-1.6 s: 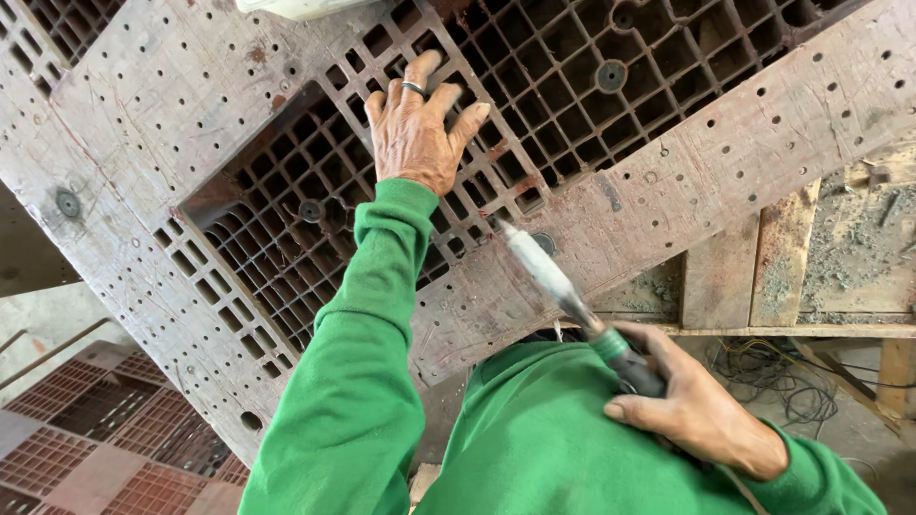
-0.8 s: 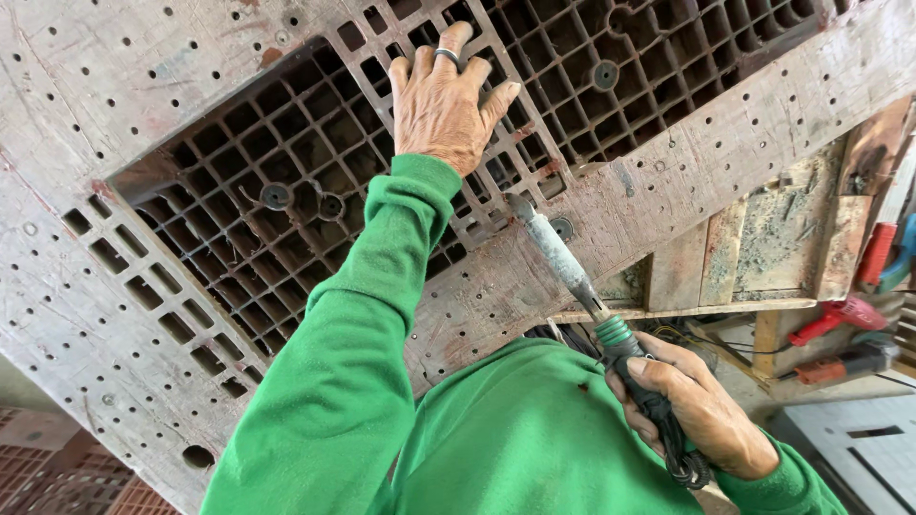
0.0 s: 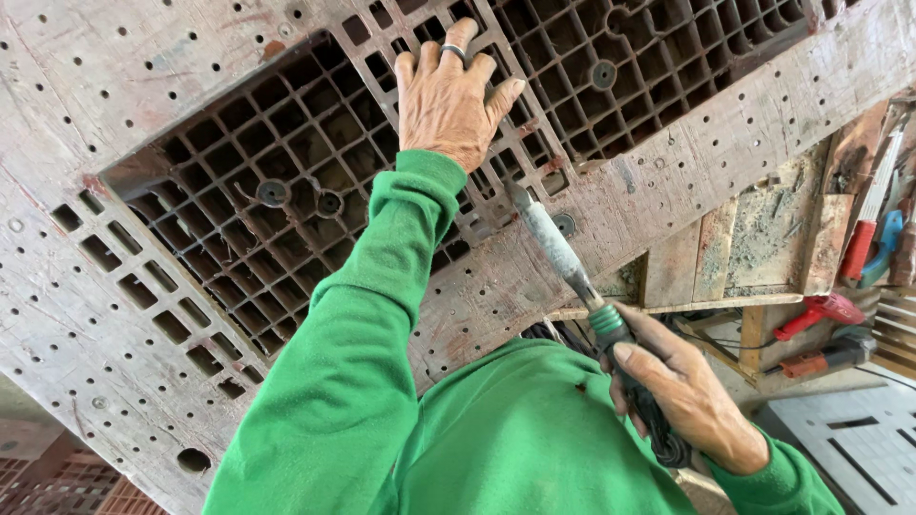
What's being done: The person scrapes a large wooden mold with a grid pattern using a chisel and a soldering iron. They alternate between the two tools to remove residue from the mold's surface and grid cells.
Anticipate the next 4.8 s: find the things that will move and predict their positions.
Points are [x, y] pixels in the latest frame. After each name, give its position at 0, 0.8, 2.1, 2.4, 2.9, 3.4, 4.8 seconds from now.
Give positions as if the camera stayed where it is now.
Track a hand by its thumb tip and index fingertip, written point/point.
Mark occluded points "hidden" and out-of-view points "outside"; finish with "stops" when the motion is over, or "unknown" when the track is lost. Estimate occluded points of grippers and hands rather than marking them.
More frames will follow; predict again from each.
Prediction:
soldering iron with green and black handle: [588, 295] [584, 300] [584, 307] [583, 299] [597, 316] [619, 289] [631, 248]
left hand: [520, 82]/[483, 76] [518, 82]/[479, 72] [517, 84]/[480, 77] [517, 83]/[480, 75] [515, 79]/[478, 70] [503, 82]/[465, 75] [497, 88]/[460, 79]
right hand: [621, 347]/[605, 307] [620, 354]/[604, 307] [623, 358]/[602, 317] [620, 355]/[602, 310] [635, 367]/[614, 336] [653, 342]/[648, 279] [692, 284]/[662, 229]

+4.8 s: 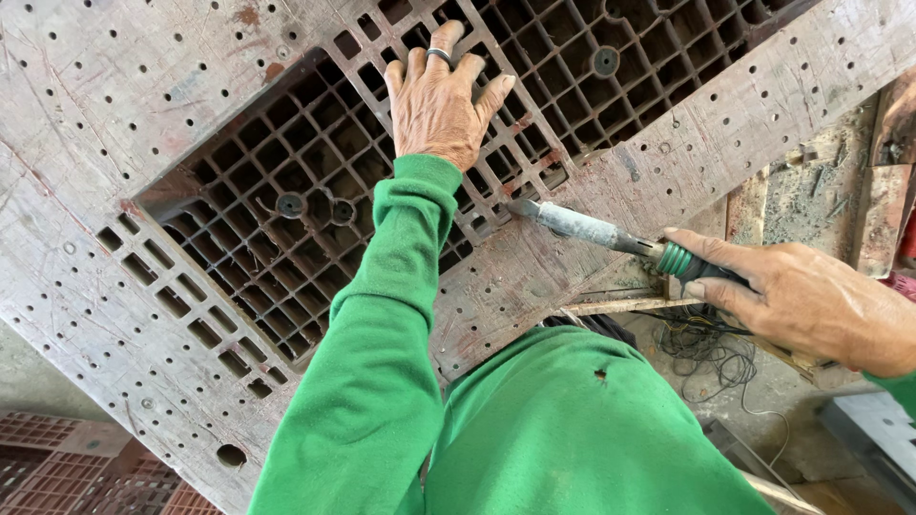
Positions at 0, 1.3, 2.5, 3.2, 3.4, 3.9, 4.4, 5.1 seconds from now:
soldering iron with green and black handle: [640, 248] [653, 254] [631, 257] [634, 292] [642, 296] [611, 324] [633, 305] [674, 197]
left hand: [512, 80]/[476, 71] [512, 84]/[477, 74] [519, 78]/[484, 70] [493, 80]/[486, 53] [425, 165]/[417, 141] [459, 269]/[446, 244] [455, 264]/[443, 230] [470, 259]/[447, 240]
right hand: [699, 288]/[673, 230] [718, 297]/[695, 240] [696, 320]/[674, 244] [639, 360]/[637, 319] [637, 377]/[637, 331] [619, 405]/[636, 335] [685, 398]/[664, 318] [795, 217]/[717, 193]

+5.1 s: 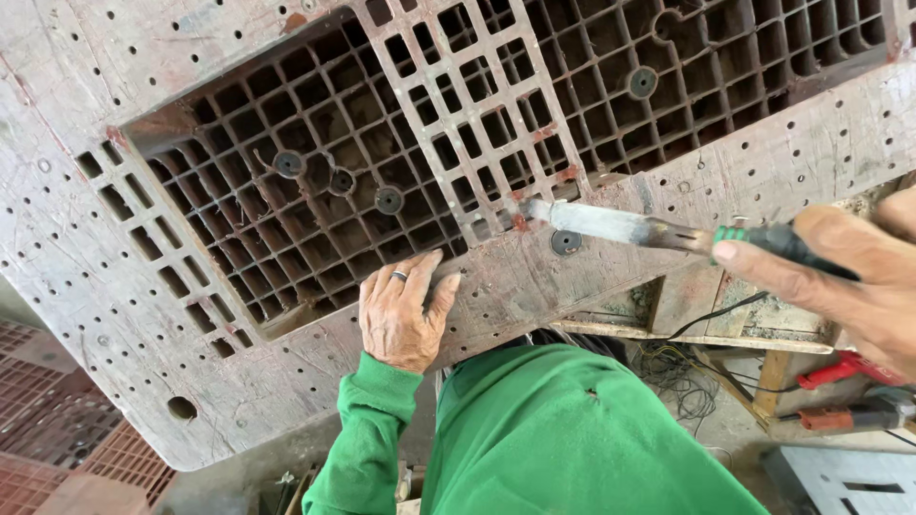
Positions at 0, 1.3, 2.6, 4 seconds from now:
soldering iron with green and black handle: [684, 239] [561, 270] [391, 350] [429, 336]
left hand: [456, 279]/[434, 255] [602, 415]/[607, 318] [382, 424]/[360, 407] [415, 408]/[381, 382]
right hand: [816, 279]/[732, 243] [620, 375]/[602, 294] [690, 181]/[690, 161] [694, 172]/[692, 157]

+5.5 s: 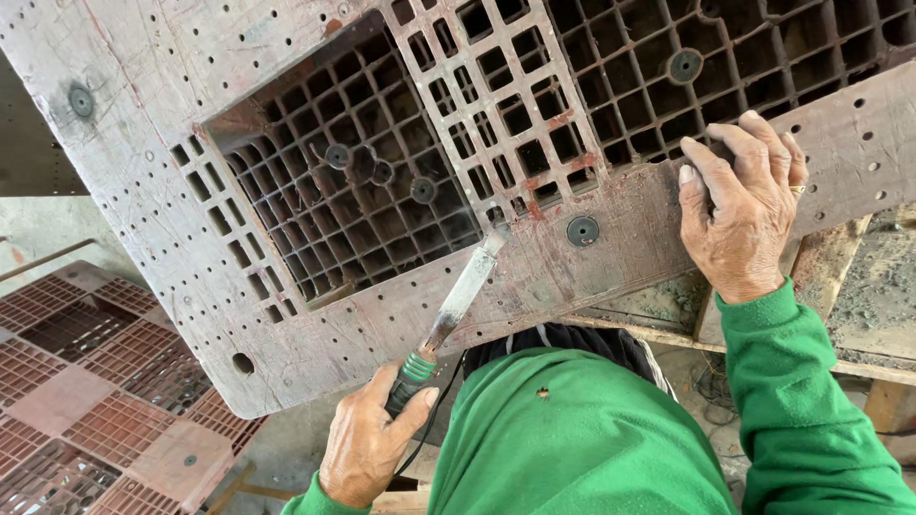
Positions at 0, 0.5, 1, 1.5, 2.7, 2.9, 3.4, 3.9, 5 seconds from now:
soldering iron with green and black handle: [439, 330] [434, 324] [434, 311] [419, 297] [449, 356] [449, 352] [448, 343] [444, 340] [450, 323]
left hand: [430, 392]/[412, 381] [421, 385]/[394, 386] [419, 373]/[398, 365] [393, 359]/[378, 340] [443, 423]/[424, 414] [444, 415]/[427, 411] [441, 405]/[425, 400] [437, 401]/[420, 394] [433, 396]/[403, 348]
right hand: [688, 171]/[688, 153] [685, 169]/[685, 149] [691, 168]/[688, 145] [704, 149]/[711, 127] [623, 165]/[621, 144] [622, 164]/[619, 144] [628, 167]/[621, 148] [618, 166]/[618, 149] [617, 162]/[618, 147]

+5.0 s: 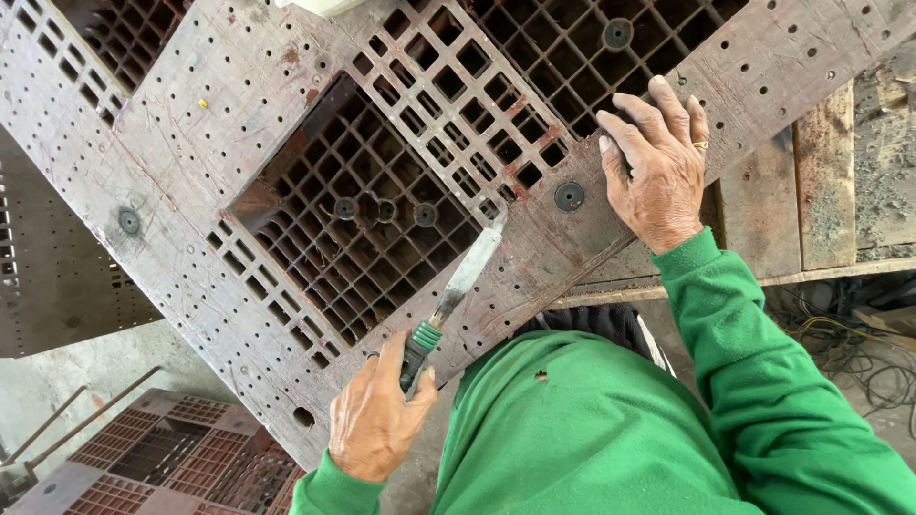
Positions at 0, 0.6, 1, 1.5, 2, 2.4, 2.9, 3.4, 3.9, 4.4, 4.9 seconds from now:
soldering iron with green and black handle: [445, 306] [432, 301] [430, 300] [431, 298] [430, 300] [429, 300] [425, 303] [432, 317] [439, 302] [437, 262] [477, 204]
left hand: [430, 374]/[403, 331] [417, 368]/[377, 314] [408, 362]/[374, 306] [408, 360]/[372, 311] [406, 365]/[366, 314] [406, 365]/[367, 313] [400, 368]/[359, 318] [410, 379]/[372, 333] [418, 363]/[380, 314] [407, 320]/[335, 323] [427, 219]/[361, 237]

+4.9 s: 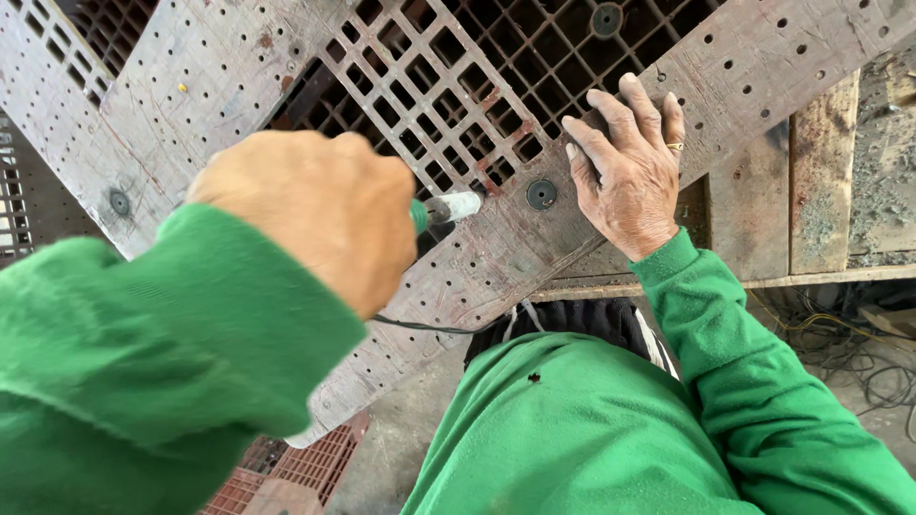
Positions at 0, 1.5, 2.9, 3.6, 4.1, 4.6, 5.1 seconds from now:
soldering iron with green and black handle: [432, 212] [370, 272] [440, 329] [424, 326] [413, 334] [404, 322] [386, 288]
left hand: [380, 228]/[311, 248] [333, 333]/[297, 280] [414, 397]/[397, 397] [390, 376]/[384, 384] [379, 383]/[380, 396] [370, 367]/[366, 381] [339, 351]/[353, 326]
right hand: [571, 144]/[571, 129] [593, 144]/[589, 126] [610, 141]/[602, 125] [612, 137]/[605, 124] [613, 136]/[606, 123] [608, 129]/[602, 113] [617, 127]/[612, 104]

